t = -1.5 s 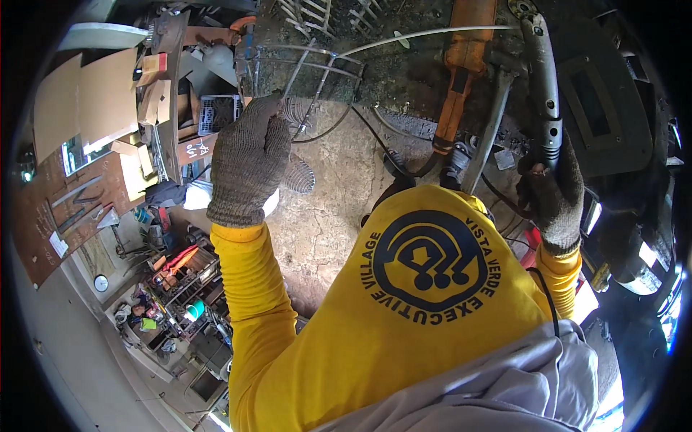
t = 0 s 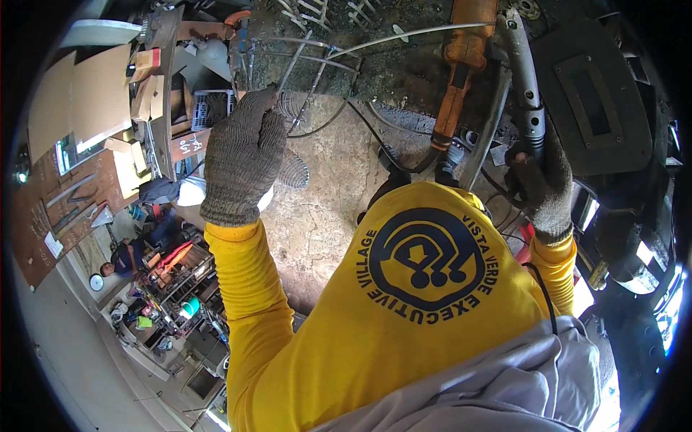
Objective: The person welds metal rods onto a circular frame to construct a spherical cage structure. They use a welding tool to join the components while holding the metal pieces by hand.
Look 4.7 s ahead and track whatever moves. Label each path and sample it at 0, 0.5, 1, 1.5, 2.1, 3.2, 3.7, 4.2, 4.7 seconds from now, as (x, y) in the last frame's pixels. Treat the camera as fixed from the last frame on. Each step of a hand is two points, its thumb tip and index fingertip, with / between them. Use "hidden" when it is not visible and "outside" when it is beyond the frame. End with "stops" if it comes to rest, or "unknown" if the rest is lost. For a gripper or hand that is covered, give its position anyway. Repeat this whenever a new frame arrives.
silver welding electrode holder with electrode: (526, 81) (522, 85) (549, 89) (528, 84) (526, 88) (523, 81) (515, 75) (538, 79) (523, 81)
left hand: (275, 116)/(274, 93) (267, 128)/(264, 116) (277, 115)/(278, 98) (277, 116)/(275, 91) (274, 123)/(270, 105) (276, 112)/(275, 87) (260, 121)/(258, 110) (262, 116)/(267, 95) (274, 112)/(275, 86)
right hand: (519, 155)/(527, 115) (511, 164)/(527, 119) (523, 155)/(529, 128) (518, 155)/(528, 123) (510, 159)/(513, 137) (517, 151)/(524, 117) (505, 158)/(509, 142) (518, 161)/(527, 129) (514, 153)/(524, 113)

